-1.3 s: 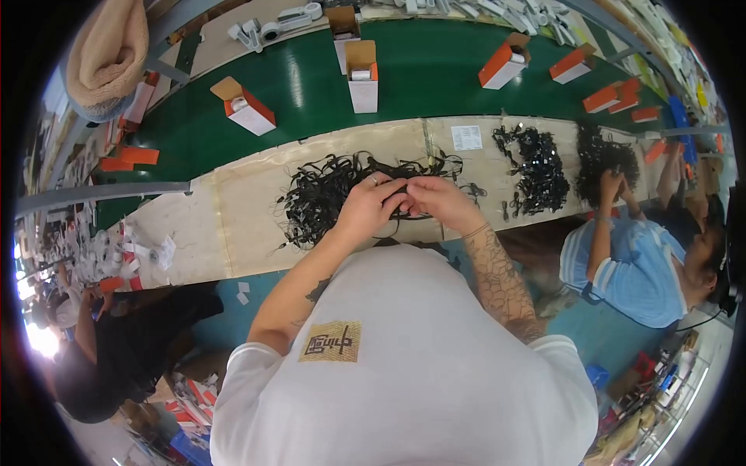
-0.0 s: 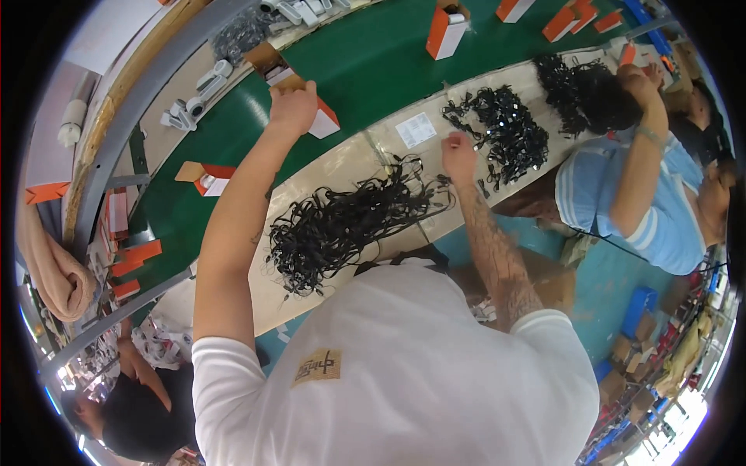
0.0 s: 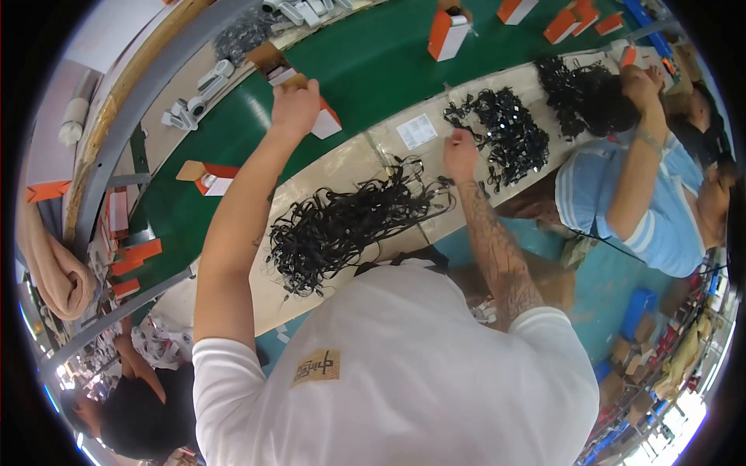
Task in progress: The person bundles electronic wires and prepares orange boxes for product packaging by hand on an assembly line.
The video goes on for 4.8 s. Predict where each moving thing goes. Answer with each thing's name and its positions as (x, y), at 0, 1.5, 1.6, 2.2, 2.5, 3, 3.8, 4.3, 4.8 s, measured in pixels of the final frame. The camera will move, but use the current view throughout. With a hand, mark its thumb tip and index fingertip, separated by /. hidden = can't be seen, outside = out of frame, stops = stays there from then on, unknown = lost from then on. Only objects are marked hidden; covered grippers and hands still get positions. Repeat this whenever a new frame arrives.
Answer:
flat black lanyard: hidden (259, 216) (254, 223) (328, 262) (381, 189) (382, 216) (367, 213) (363, 209) (378, 213)
short black USB cable: hidden (349, 167) (339, 172) (338, 270) (351, 132) (363, 182) (370, 210) (367, 206) (381, 210)
left hand: (308, 103)/(306, 103) (240, 189)/(261, 191) (224, 188)/(249, 189) (286, 198)/(272, 205) (379, 241)/(410, 235) (380, 246)/(382, 232) (366, 236)/(366, 230) (359, 217)/(361, 219) (366, 218)/(367, 223)
right hand: (449, 140)/(454, 134) (357, 183)/(357, 167) (343, 183)/(343, 165) (346, 287)/(323, 249) (373, 153)/(367, 130) (382, 188)/(379, 180) (376, 223)/(372, 208) (375, 209)/(370, 201) (390, 226)/(385, 219)

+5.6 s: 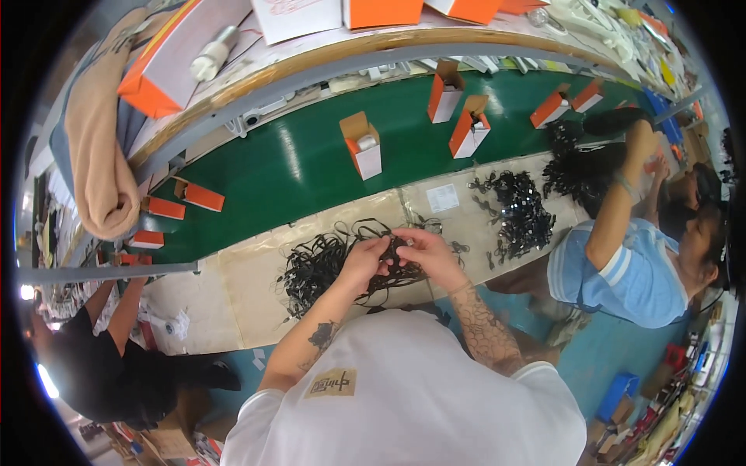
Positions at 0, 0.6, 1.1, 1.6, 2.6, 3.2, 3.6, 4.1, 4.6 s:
flat black lanyard: hidden hidden hidden (355, 223) (308, 234) (344, 243) (375, 249) (380, 254) (411, 254)
short black USB cable: hidden hidden hidden (484, 214) (340, 201) (351, 266) (387, 213) (382, 249) (414, 249)
left hand: (387, 238)/(394, 249) (373, 232)/(379, 235) (342, 251)/(345, 250) (349, 229)/(347, 228) (323, 198)/(320, 199) (318, 208)/(319, 207) (352, 265)/(352, 267) (370, 259)/(372, 261) (401, 253)/(403, 255)
right hand: (400, 249)/(395, 238) (468, 67)/(473, 62) (476, 69)/(483, 66) (483, 220)/(486, 212) (340, 215)/(338, 200) (354, 277)/(347, 268) (399, 219)/(403, 208) (383, 253)/(385, 245) (422, 250)/(413, 251)

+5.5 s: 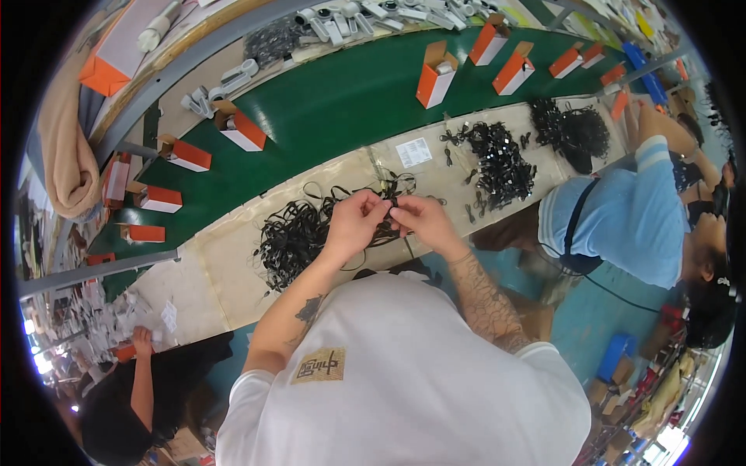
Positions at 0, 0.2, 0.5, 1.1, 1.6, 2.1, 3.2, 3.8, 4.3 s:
flat black lanyard: (390, 207) (397, 198) (442, 106) (453, 58) (463, 63) hidden hidden hidden hidden
short black USB cable: (393, 204) (399, 197) (444, 104) (454, 57) (464, 63) hidden hidden hidden hidden
flat black lanyard: hidden hidden hidden hidden hidden (326, 198) (243, 175) (291, 209) (402, 178)
short black USB cable: hidden hidden hidden hidden hidden (449, 159) (330, 143) (349, 256) (398, 138)
left hand: (385, 203)/(383, 208) (392, 191)/(382, 197) (370, 199)/(372, 208) (329, 231)/(331, 234) (334, 232)/(333, 234) (332, 211)/(330, 210) (232, 133)/(256, 122) (249, 183)/(254, 183) (406, 205)/(407, 214)
right hand: (395, 211)/(393, 207) (400, 204)/(398, 208) (456, 100)/(454, 103) (457, 60)/(460, 59) (469, 63)/(468, 60) (446, 163)/(453, 161) (347, 148)/(347, 143) (353, 256)/(341, 232) (410, 134)/(403, 126)

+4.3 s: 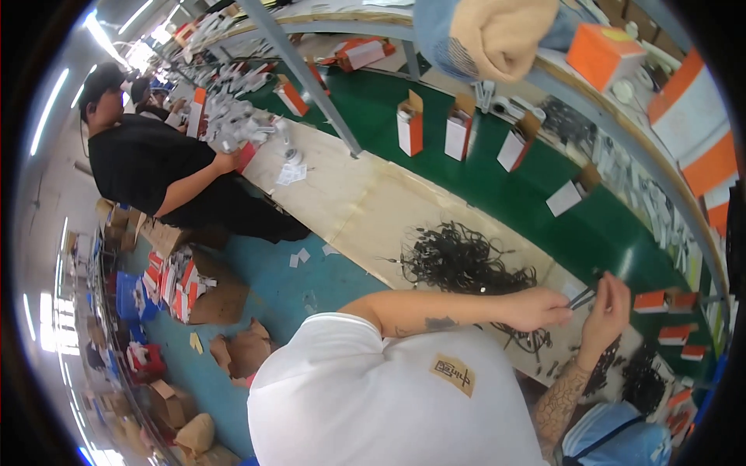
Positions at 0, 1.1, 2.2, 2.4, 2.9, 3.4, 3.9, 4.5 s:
flat black lanyard: (580, 299) (538, 297) (521, 299) (515, 281) (546, 278) (626, 211) hidden hidden
short black USB cable: (600, 277) (542, 300) (526, 295) (532, 290) (548, 277) (627, 211) hidden hidden
left hand: (569, 316)/(558, 321) (529, 297)/(524, 295) (520, 290)/(518, 298) (518, 268)/(512, 286) (544, 287)/(553, 269) (496, 279)/(496, 267) (487, 271)/(484, 265) (481, 252)/(477, 246)
right hand: (608, 282)/(609, 275) (531, 303)/(536, 298) (525, 294)/(529, 288) (518, 289)/(521, 280) (558, 280)/(551, 274) (623, 206)/(632, 207) (617, 215)/(617, 209) (576, 292)/(580, 291)

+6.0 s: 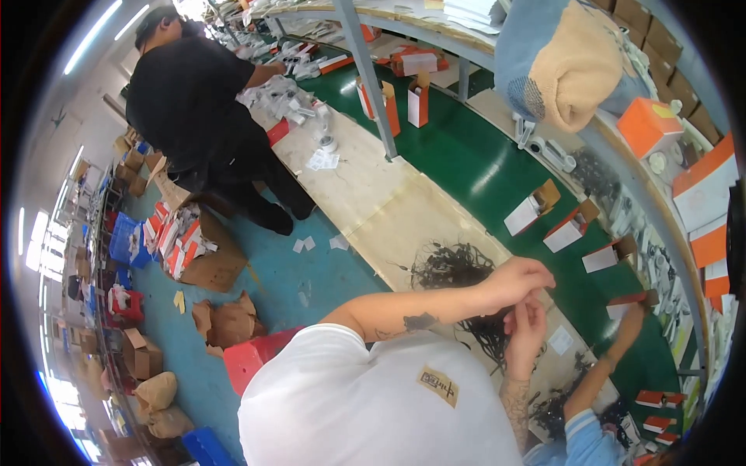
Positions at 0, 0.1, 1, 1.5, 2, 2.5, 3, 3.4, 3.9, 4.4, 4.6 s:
flat black lanyard: hidden hidden (514, 334) (503, 356) (511, 336) (527, 333) (515, 331) (515, 331) (528, 328) (631, 282) (618, 279)
short black USB cable: hidden hidden (517, 340) (506, 358) (513, 338) (532, 332) (518, 332) (517, 331) (531, 328) (631, 279) (619, 278)
left hand: (548, 279)/(549, 285) (553, 286)/(554, 291) (510, 326)/(514, 329) (510, 352)/(505, 345) (511, 331)/(505, 333) (520, 331)/(514, 338) (512, 331)/(504, 329) (515, 324)/(508, 330) (506, 317)/(504, 330) (478, 311)/(477, 315) (467, 305)/(466, 309)
right hand: (519, 302)/(521, 298) (520, 304)/(522, 299) (524, 348)/(529, 340) (505, 363)/(503, 359) (508, 342)/(509, 338) (532, 338)/(531, 331) (518, 333)/(520, 331) (514, 337)/(516, 333) (530, 330)/(529, 319) (632, 281)/(632, 279) (618, 280)/(619, 279)

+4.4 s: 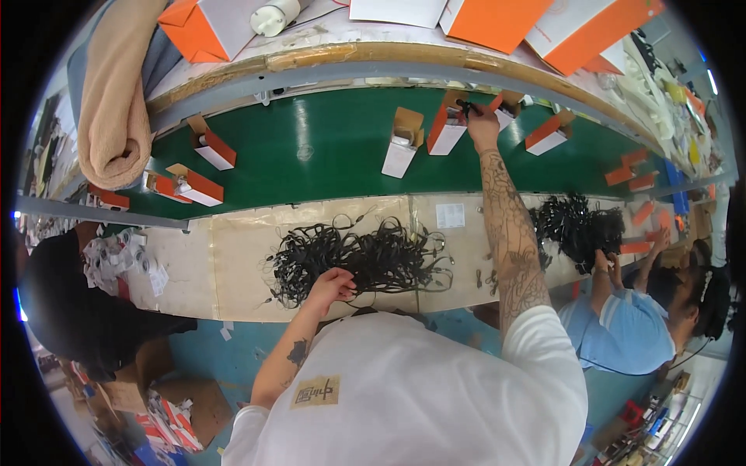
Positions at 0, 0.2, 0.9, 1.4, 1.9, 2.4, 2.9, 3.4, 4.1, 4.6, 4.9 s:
flat black lanyard: (469, 108) (454, 116) hidden hidden hidden hidden hidden hidden hidden hidden hidden
short black USB cable: (466, 106) (454, 115) hidden hidden hidden hidden hidden hidden hidden hidden hidden
flat black lanyard: hidden hidden hidden (329, 231) (322, 234) (324, 243) (332, 256) (343, 272) (385, 263) (365, 290) (363, 290)
short black USB cable: hidden hidden hidden hidden hidden (482, 219) (443, 234) (358, 264) (412, 258) (368, 289) (366, 290)
left hand: (348, 275)/(351, 277) (337, 278)/(339, 280) (332, 245)/(332, 241) (342, 248)/(334, 242) (324, 240)/(323, 241) (313, 224)/(308, 227) (317, 239)/(308, 236) (316, 255)/(315, 252) (359, 270)/(358, 267) (358, 290)/(352, 291) (359, 293)/(351, 290)
right hand: (469, 107)/(468, 104) (455, 118)/(455, 115) (501, 240)/(515, 232) (518, 251)/(533, 248) (519, 240)/(521, 239) (483, 212)/(480, 214) (331, 246)/(328, 220) (363, 266)/(357, 261) (412, 263)/(414, 250) (371, 296)/(361, 288) (365, 306)/(361, 288)

